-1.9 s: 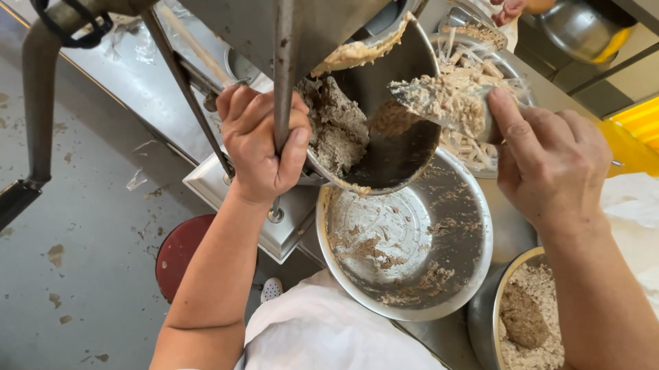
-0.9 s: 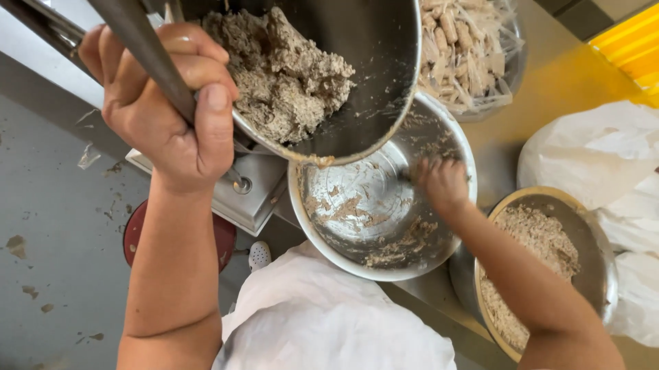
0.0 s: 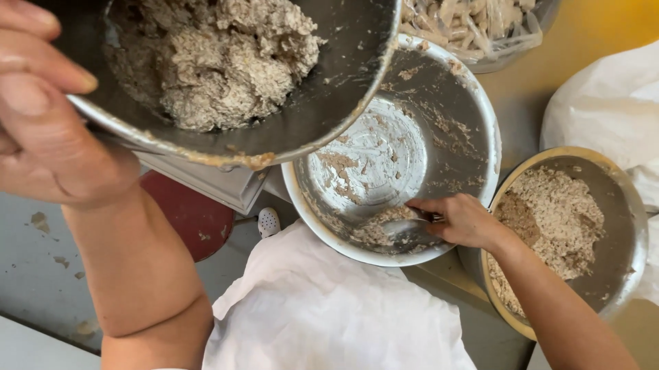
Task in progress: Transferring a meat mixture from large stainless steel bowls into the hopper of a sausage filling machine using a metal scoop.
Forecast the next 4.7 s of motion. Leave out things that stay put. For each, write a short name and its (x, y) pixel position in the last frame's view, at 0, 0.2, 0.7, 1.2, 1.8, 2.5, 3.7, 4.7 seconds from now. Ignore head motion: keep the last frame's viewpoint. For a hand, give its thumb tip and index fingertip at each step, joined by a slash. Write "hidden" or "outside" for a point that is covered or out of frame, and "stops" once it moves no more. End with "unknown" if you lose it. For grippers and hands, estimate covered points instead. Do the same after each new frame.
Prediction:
metal scoop: (396, 223) (376, 214) (358, 157) (348, 211) (355, 158) (496, 118) outside hidden
left hand: (17, 82)/(80, 97) (17, 83)/(84, 99) (15, 82)/(86, 88) (20, 89)/(92, 90) (15, 84)/(102, 75) (29, 76)/(122, 88) (19, 67)/(94, 87) (31, 65)/(120, 82)
right hand: (427, 227)/(406, 204) (407, 215)/(395, 193) (388, 157)/(374, 139) (378, 229)/(371, 203) (362, 156)/(361, 158) (517, 165)/(517, 106) outside (401, 106)/(388, 97)

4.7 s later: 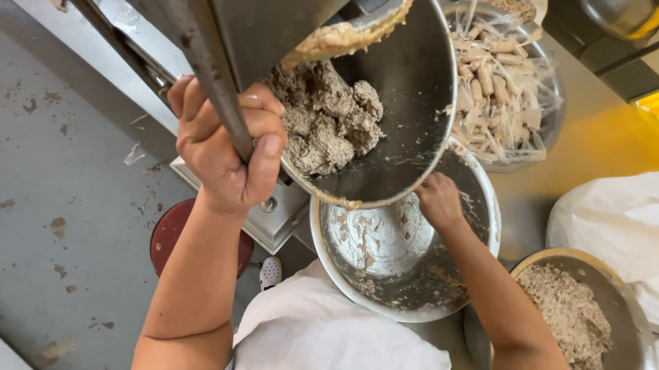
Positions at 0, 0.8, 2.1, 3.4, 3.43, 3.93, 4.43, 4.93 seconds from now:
metal scoop: hidden hidden (406, 265) (440, 170) (438, 169) (444, 258) (418, 268) (452, 228)
left hand: (268, 127)/(283, 139) (264, 128)/(277, 146) (262, 131)/(268, 134) (257, 131)/(261, 136) (258, 131)/(263, 134) (255, 132)/(259, 138) (242, 128)/(249, 136) (250, 129)/(255, 140)
right hand: (426, 184)/(415, 175) (392, 204)/(390, 201) (437, 266)/(413, 252) (459, 182)/(447, 164) (458, 183)/(441, 163) (459, 252)/(445, 244) (440, 272)/(423, 254) (468, 222)/(470, 226)

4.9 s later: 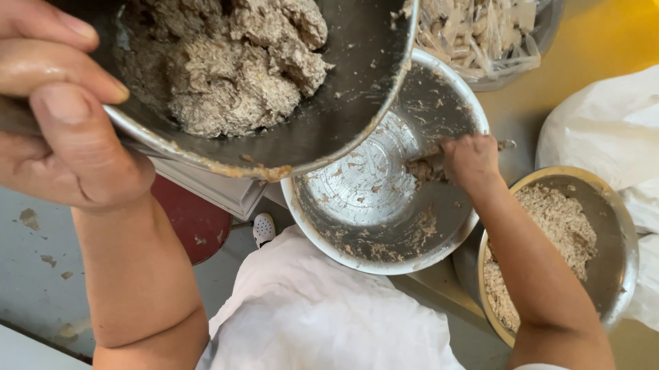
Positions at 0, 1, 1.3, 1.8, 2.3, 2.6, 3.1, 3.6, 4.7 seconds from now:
metal scoop: (430, 166) outside outside (556, 4) (536, 273) (510, 277) (514, 271) stops
left hand: (50, 85)/(111, 100) (53, 67)/(121, 79) (42, 56)/(113, 79) (71, 35)/(116, 77) (74, 62)/(114, 81) (72, 35)/(119, 72) (59, 64)/(118, 75) (40, 91)/(107, 79) (71, 89)/(116, 75)
right hand: (452, 154)/(453, 157) outside outside (649, 72)/outside (553, 294)/(561, 293) (531, 290)/(543, 271) (279, 229)/(261, 224) (263, 184)/(265, 183) (463, 153)/(482, 131)

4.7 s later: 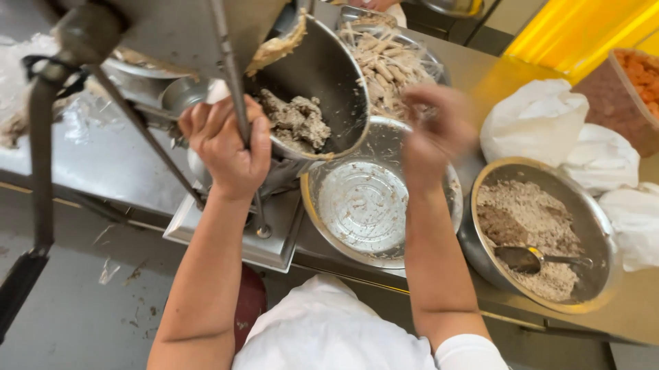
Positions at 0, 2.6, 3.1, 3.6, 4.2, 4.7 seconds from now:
metal scoop: (521, 259) (521, 259) (521, 259) (521, 259) (367, 214) (391, 178)
nearly empty steel bowl: (379, 193) outside outside stops
steel bowl of meat mixture: (541, 234) (541, 234) (525, 231) (448, 209) (384, 197) (384, 197)
right hand: (408, 119)/(406, 98) outside (635, 228)/(601, 220) (550, 222)/(530, 219) (374, 215)/(398, 215) (403, 179)/(407, 171)

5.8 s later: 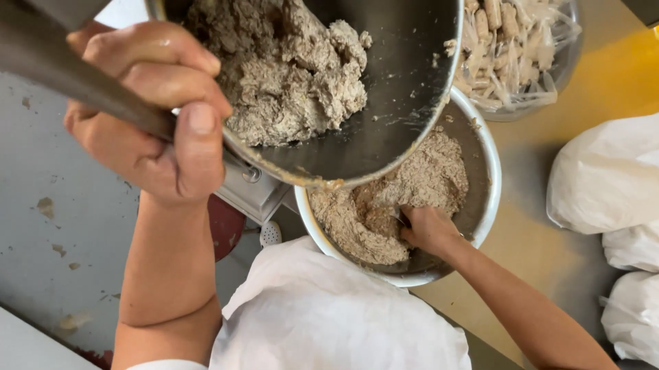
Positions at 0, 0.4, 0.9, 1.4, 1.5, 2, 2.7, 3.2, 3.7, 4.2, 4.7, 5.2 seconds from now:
metal scoop: (396, 218) (385, 220) (421, 192) (357, 18) (314, 11) (573, 70) (383, 183) (356, 206) (430, 172) (315, 3) outside (446, 157)
left hand: (195, 103)/(229, 108) (194, 103)/(225, 111) (188, 113)/(223, 120) (183, 107)/(217, 120) (191, 120)/(215, 122) (196, 89)/(224, 110) (193, 93)/(225, 114) (195, 103)/(212, 132) (194, 102)/(231, 114) (206, 120)/(225, 115) (201, 96)/(230, 112) (197, 89)/(230, 106)
right hand: (406, 233)/(409, 228) (390, 233)/(391, 234) (461, 210)/(469, 218) (445, 68)/outside (390, 49)/outside (615, 145)/(651, 80) (410, 187)/(407, 181) (365, 212)/(371, 191) (458, 197)/(452, 188) (362, 1)/outside outside (467, 171)/(465, 168)

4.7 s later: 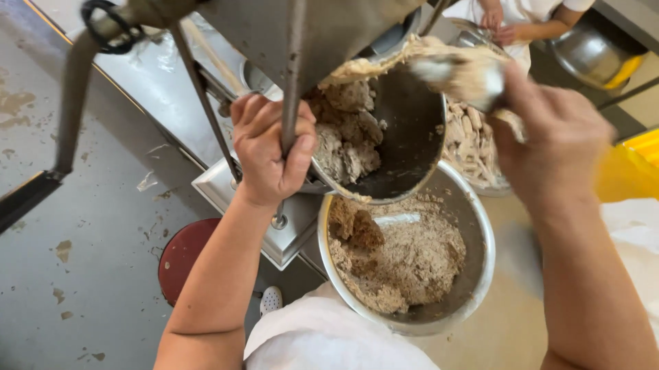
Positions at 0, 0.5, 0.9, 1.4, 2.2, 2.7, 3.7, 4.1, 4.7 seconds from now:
metal scoop: (463, 75) (446, 224) (417, 262) (368, 264) (487, 230) (328, 104) (435, 223) (396, 247) (359, 255)
right hand: (490, 105)/(510, 69) (463, 235)/(461, 232) (435, 275)/(433, 270) (374, 275)/(378, 255) (509, 254)/(510, 262) (345, 102)/(339, 94) (462, 240)/(466, 223) (417, 258)/(420, 250) (368, 268)/(377, 245)

